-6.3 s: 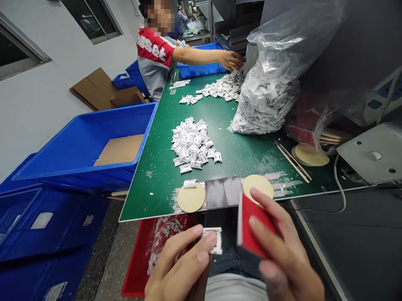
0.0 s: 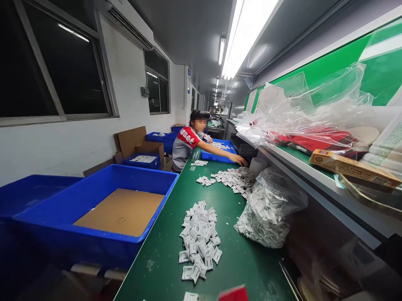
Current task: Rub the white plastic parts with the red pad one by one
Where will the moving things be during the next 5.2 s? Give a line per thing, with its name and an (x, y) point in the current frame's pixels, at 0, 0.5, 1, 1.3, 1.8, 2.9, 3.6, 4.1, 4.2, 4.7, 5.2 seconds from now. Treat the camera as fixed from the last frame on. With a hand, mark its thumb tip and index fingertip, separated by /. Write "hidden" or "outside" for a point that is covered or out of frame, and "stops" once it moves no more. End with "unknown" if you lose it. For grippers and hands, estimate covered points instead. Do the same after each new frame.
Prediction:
red sanding pad: hidden hidden (259, 272) (258, 277) outside (238, 269) (259, 282) outside outside outside (247, 271)
small white plastic part: hidden hidden (207, 300) (212, 300) hidden outside outside hidden hidden hidden outside

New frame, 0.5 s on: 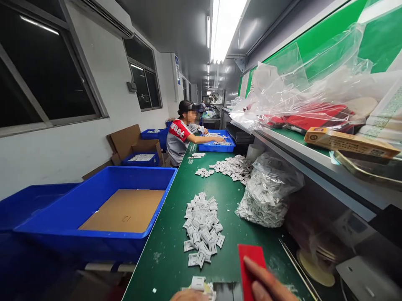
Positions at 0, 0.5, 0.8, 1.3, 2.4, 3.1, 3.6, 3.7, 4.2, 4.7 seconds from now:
red sanding pad: hidden (259, 255) (258, 260) (238, 286) (238, 255) (259, 264) outside outside outside (247, 256)
small white plastic part: hidden (210, 285) (215, 286) hidden outside outside hidden hidden hidden outside

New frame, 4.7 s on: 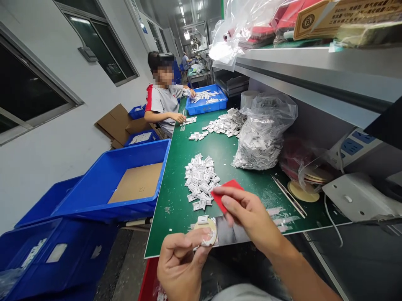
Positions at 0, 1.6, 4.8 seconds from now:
small white plastic part: (208, 238) (229, 235) hidden
left hand: (207, 239)/(186, 244) (228, 243)/(227, 232) (247, 104)/(243, 104)

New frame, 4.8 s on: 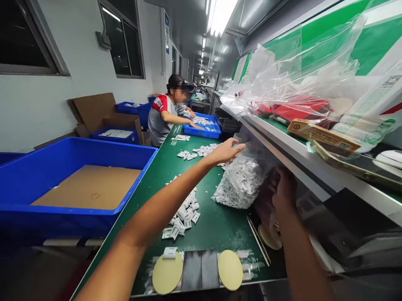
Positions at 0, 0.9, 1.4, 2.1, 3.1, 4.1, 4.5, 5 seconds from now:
red sanding pad: hidden (232, 242) (197, 231) (175, 247) (178, 252) (189, 239) (206, 225) (198, 240)
small white plastic part: hidden (196, 206) (180, 251) (161, 254) (161, 274) (169, 262) (165, 272) (166, 270)
left hand: (244, 148)/(240, 147) (199, 211)/(200, 203) (174, 261)/(165, 247) (165, 268)/(139, 256) (164, 277)/(168, 268) (161, 273)/(166, 270) (163, 275)/(161, 280) (164, 275)/(163, 275)

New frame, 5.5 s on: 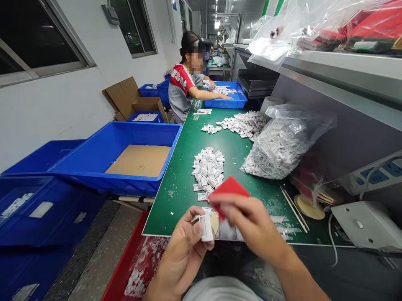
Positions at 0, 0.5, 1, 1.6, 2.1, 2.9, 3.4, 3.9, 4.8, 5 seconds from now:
red sanding pad: (228, 196) (251, 191) (304, 200) (296, 215) (260, 186) (239, 214) (250, 252) (247, 243) (244, 206) (242, 200)
small white plastic part: (206, 227) (210, 229) (258, 161) hidden hidden hidden hidden hidden hidden hidden
small white plastic part: hidden hidden hidden hidden (233, 210) (226, 229) (220, 215) (226, 236) (242, 255) (245, 261)
left hand: (204, 223)/(203, 211) (210, 227)/(208, 213) (266, 152)/(258, 163) (238, 186)/(234, 181) (227, 216)/(221, 207) (227, 227)/(219, 232) (216, 218)/(212, 210) (224, 229)/(225, 229) (237, 257)/(227, 250) (237, 260)/(227, 256)
right hand: (224, 224)/(209, 222) (239, 206)/(230, 197) (290, 207)/(278, 195) (296, 214)/(281, 206) (251, 195)/(246, 187) (246, 203)/(237, 192) (254, 196)/(244, 185) (255, 232)/(242, 222) (241, 217)/(232, 211) (239, 211)/(232, 206)

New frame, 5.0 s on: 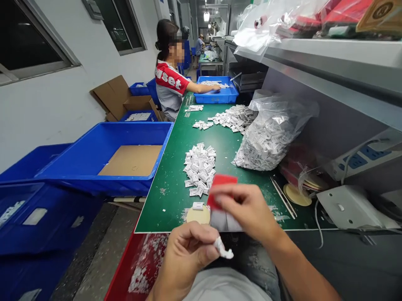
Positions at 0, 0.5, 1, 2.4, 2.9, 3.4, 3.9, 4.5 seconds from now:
red sanding pad: (222, 191) (243, 208) (239, 210) (255, 190) (247, 192) (255, 218) (278, 280) (289, 221)
small white plastic part: (224, 248) (205, 240) (194, 236) (223, 237) (221, 239) (225, 247) (225, 227) (253, 95)
left hand: (216, 248)/(208, 245) (204, 242)/(194, 243) (191, 249)/(196, 251) (221, 240)/(217, 240) (219, 246)/(214, 244) (221, 244)/(217, 229) (224, 224)/(218, 206) (253, 96)/(250, 100)
right hand: (220, 202)/(213, 198) (244, 205)/(233, 195) (244, 223)/(235, 207) (239, 207)/(231, 197) (236, 212)/(226, 199) (260, 223)/(238, 217) (277, 238)/(238, 217) (297, 246)/(268, 199)

